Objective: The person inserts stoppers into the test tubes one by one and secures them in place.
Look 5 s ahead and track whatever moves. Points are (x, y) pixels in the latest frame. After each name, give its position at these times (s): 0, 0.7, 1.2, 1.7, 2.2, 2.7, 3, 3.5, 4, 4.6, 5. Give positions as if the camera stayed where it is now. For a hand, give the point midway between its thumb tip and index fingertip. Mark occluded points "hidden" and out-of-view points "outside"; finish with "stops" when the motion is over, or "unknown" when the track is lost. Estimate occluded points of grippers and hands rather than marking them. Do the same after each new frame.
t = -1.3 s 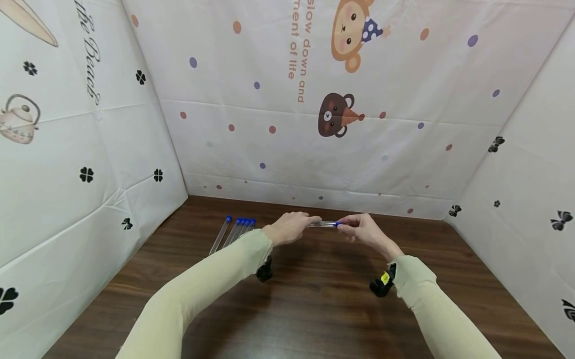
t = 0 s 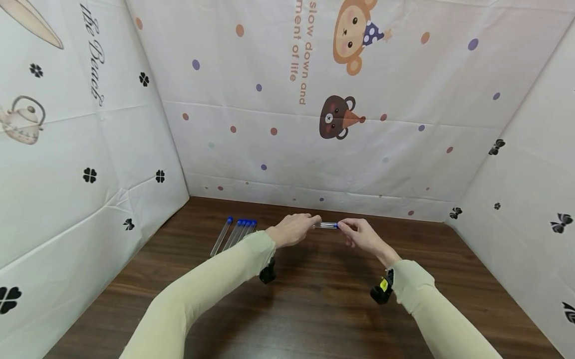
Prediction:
clear test tube: (317, 225) (317, 227) (319, 228) (321, 228) (321, 226) (311, 220) (295, 222) (275, 229) (260, 235) (254, 240) (250, 245)
blue stopper: (337, 226) (335, 227) (337, 228) (338, 228) (340, 225) (326, 211) (312, 206) (289, 207) (273, 212) (265, 217) (263, 221)
left hand: (315, 229) (314, 231) (318, 233) (320, 232) (321, 230) (312, 226) (302, 221) (281, 226) (267, 229) (260, 233) (257, 238)
right hand: (340, 229) (340, 230) (342, 229) (343, 229) (344, 227) (351, 224) (353, 228) (351, 231) (350, 236) stops

